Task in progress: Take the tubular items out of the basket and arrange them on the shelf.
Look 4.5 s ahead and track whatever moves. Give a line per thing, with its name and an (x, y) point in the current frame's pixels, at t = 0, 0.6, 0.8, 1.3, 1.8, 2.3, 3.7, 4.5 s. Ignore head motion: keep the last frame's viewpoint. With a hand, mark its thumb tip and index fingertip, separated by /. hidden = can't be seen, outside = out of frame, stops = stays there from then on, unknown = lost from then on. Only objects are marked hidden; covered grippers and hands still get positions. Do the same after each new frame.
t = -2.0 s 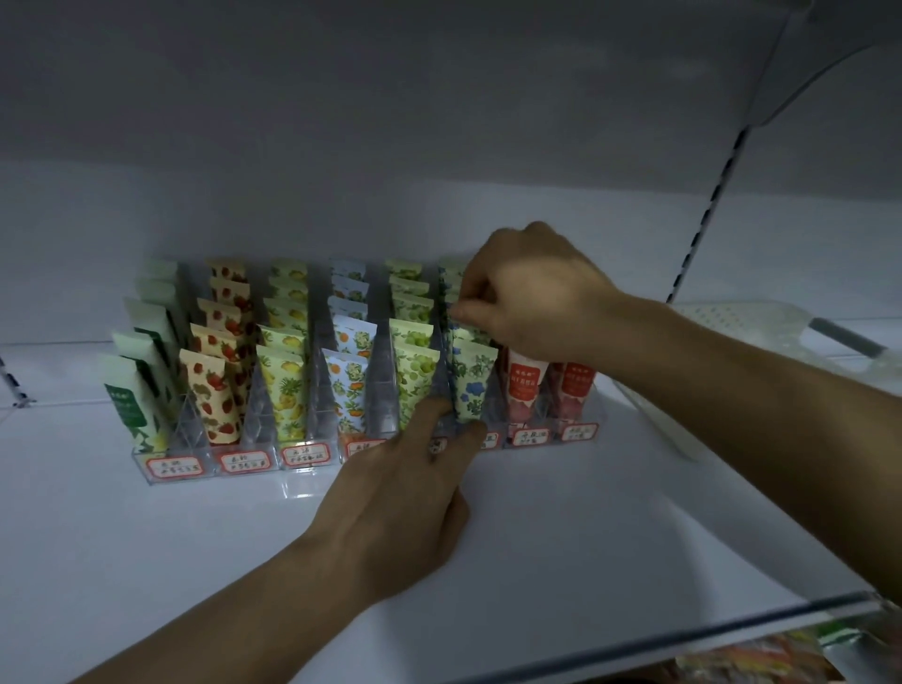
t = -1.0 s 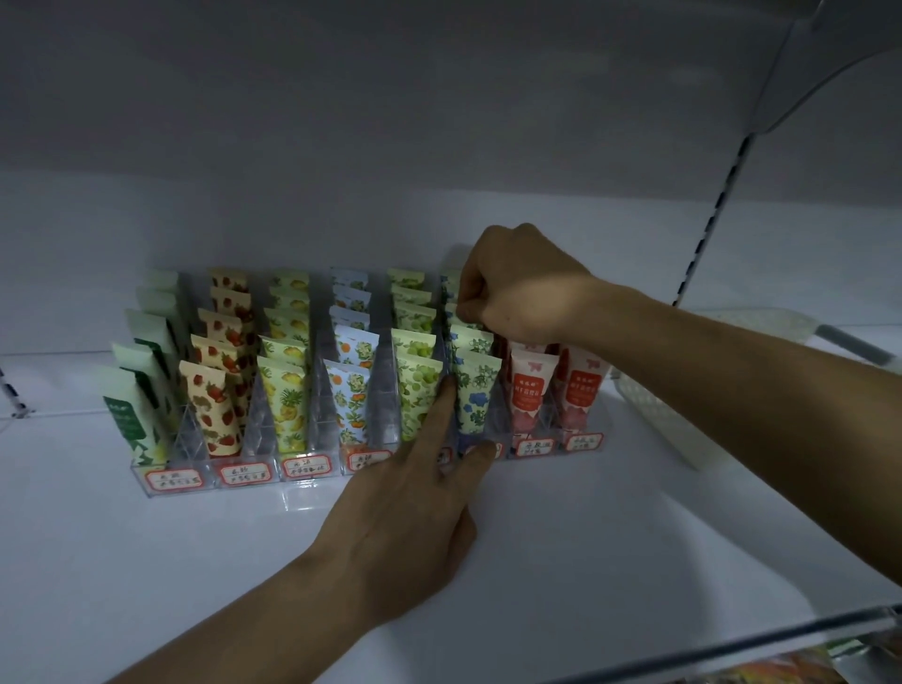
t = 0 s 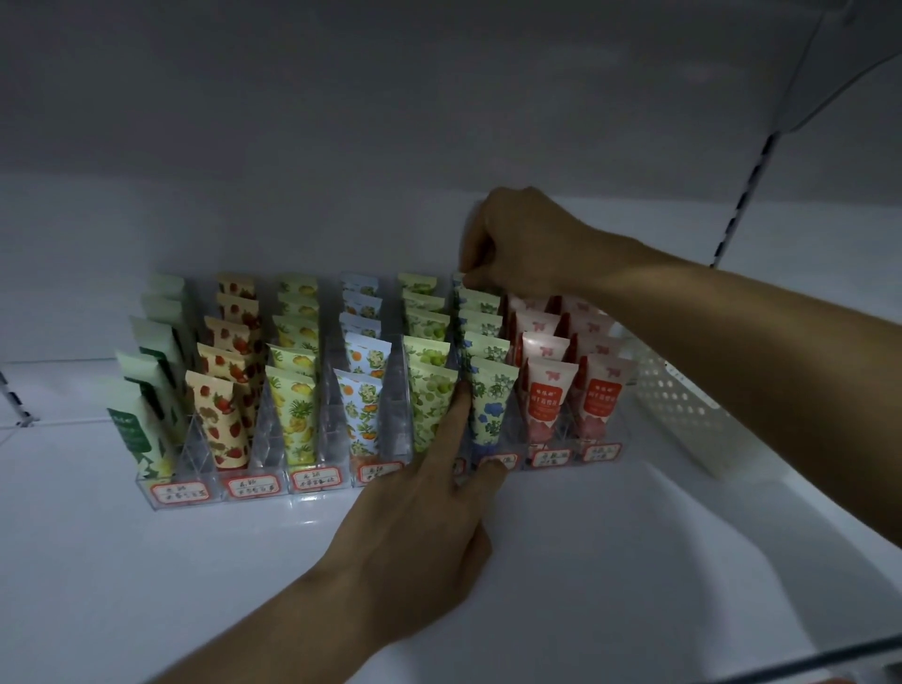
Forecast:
left hand: (476, 506)/(501, 454) (442, 489)/(419, 505) (433, 493)/(411, 505) (427, 493)/(431, 491) (425, 497)/(433, 499) stops
right hand: (464, 278)/(464, 269) (423, 309)/(437, 323) (427, 374)/(439, 368) (414, 351)/(420, 350) (422, 347)/(405, 328) (421, 326)/(424, 305) (426, 301)/(414, 287) (412, 283)/(415, 264)

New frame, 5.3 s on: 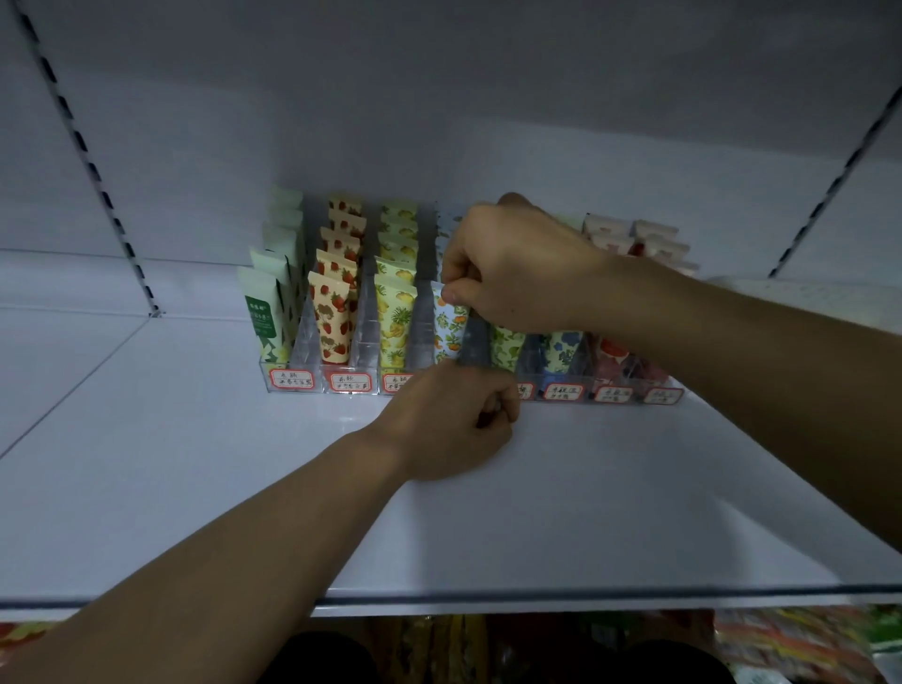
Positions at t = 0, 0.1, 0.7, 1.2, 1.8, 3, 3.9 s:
left hand: (495, 416)/(509, 419) (496, 415)/(511, 420) (497, 414)/(511, 417) (496, 412)/(511, 418) (497, 414)/(511, 417) (498, 415)/(512, 418) (235, 256)/(201, 201)
right hand: (441, 286)/(463, 297) (440, 288)/(465, 298) (453, 264)/(462, 252) (449, 269)/(460, 255) (460, 248)/(455, 235) (458, 213)/(467, 196) (381, 287)/(402, 292)

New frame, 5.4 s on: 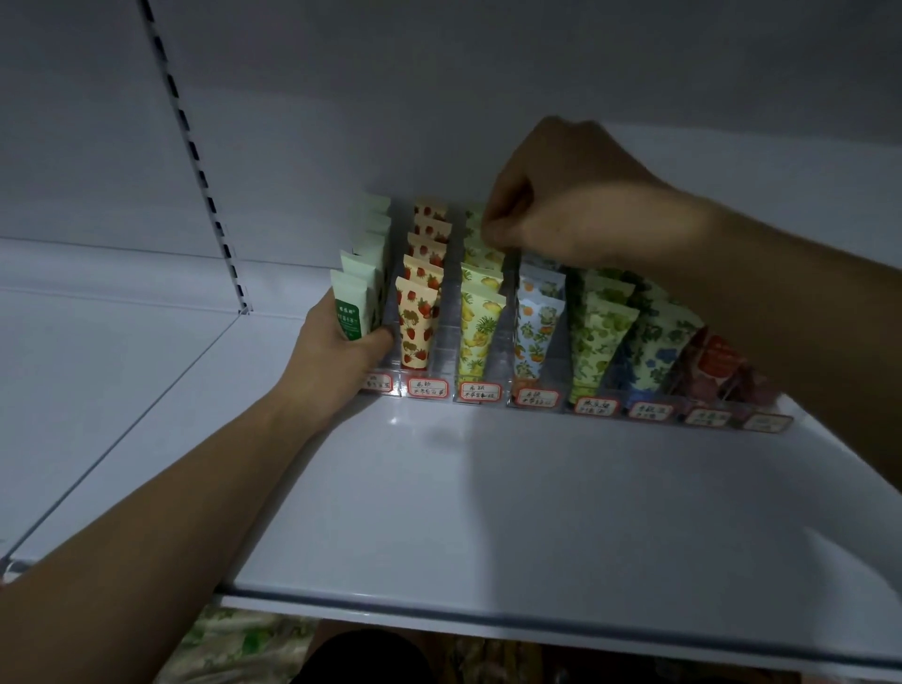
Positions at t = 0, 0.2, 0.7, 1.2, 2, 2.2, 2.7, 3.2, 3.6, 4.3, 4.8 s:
left hand: (391, 332)/(386, 298) (393, 329)/(386, 295) (389, 328)/(383, 298) (389, 308)/(367, 246) (387, 315)/(333, 230) (385, 319)/(356, 245) (392, 311)/(366, 252) (396, 308)/(370, 257) (395, 311)/(371, 260) stops
right hand: (483, 231)/(482, 219) (482, 238)/(477, 226) (485, 198)/(489, 194) (488, 180)/(499, 187) (427, 239)/(432, 243) (413, 293)/(427, 294) (421, 260)/(427, 248) (418, 248)/(431, 234) (423, 252)/(438, 226) (432, 195)/(441, 186) (442, 206)/(445, 181)

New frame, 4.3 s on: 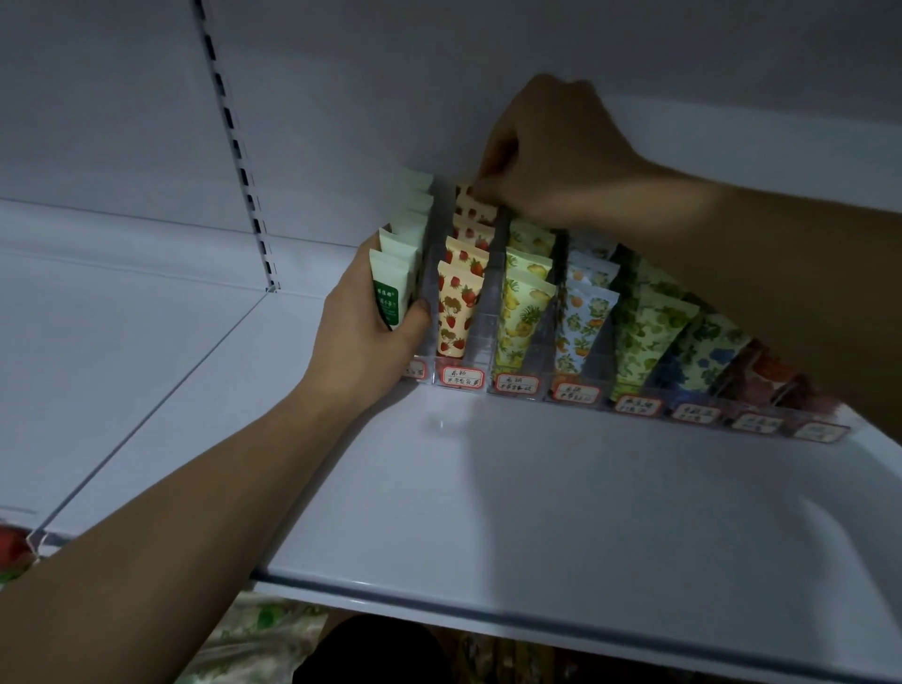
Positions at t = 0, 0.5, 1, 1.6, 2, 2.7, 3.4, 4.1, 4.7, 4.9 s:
left hand: (428, 295)/(411, 244) (426, 293)/(413, 244) (426, 295)/(411, 244) (419, 307)/(410, 276) (417, 310)/(414, 286) (422, 301)/(414, 272) (422, 299)/(407, 271) (428, 297)/(411, 252) (433, 299)/(405, 244) (434, 297)/(405, 247)
right hand: (477, 173)/(487, 164) (484, 186)/(489, 159) (477, 184)/(484, 170) (385, 251)/(386, 244) (372, 209)/(383, 209) (407, 148)/(420, 149) (404, 193)/(415, 188) (426, 120)/(431, 125) (415, 177)/(418, 162) (420, 178)/(426, 166)

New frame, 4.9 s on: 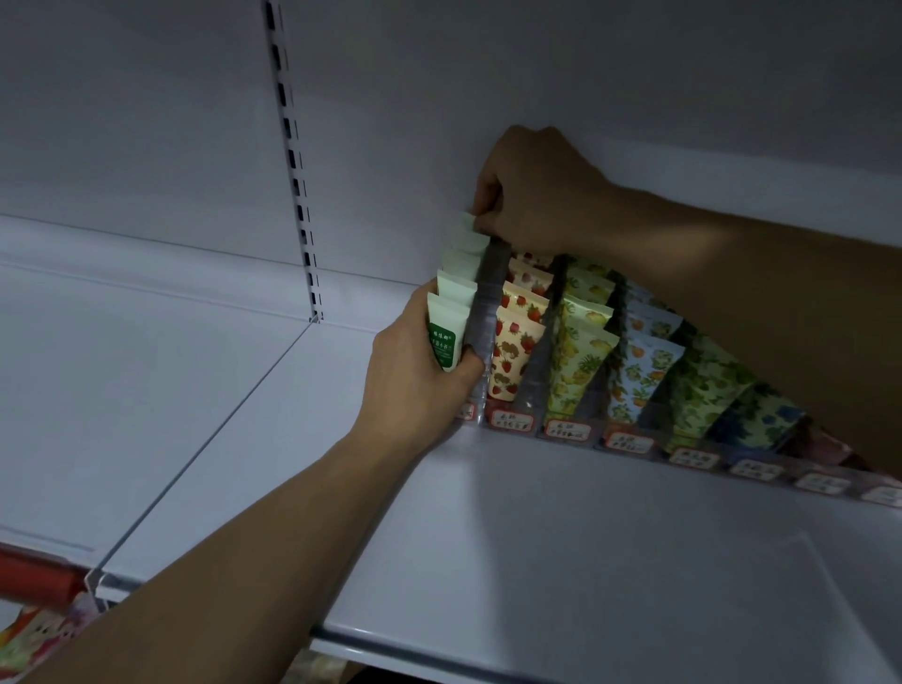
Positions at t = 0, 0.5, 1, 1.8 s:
left hand: (486, 338)/(457, 287) (482, 348)/(462, 291) (471, 332)/(420, 232) (701, 485)/(724, 467)
right hand: (474, 220)/(478, 207) (553, 182)/(548, 185) (721, 334)/(705, 309) (785, 430)/(792, 389)

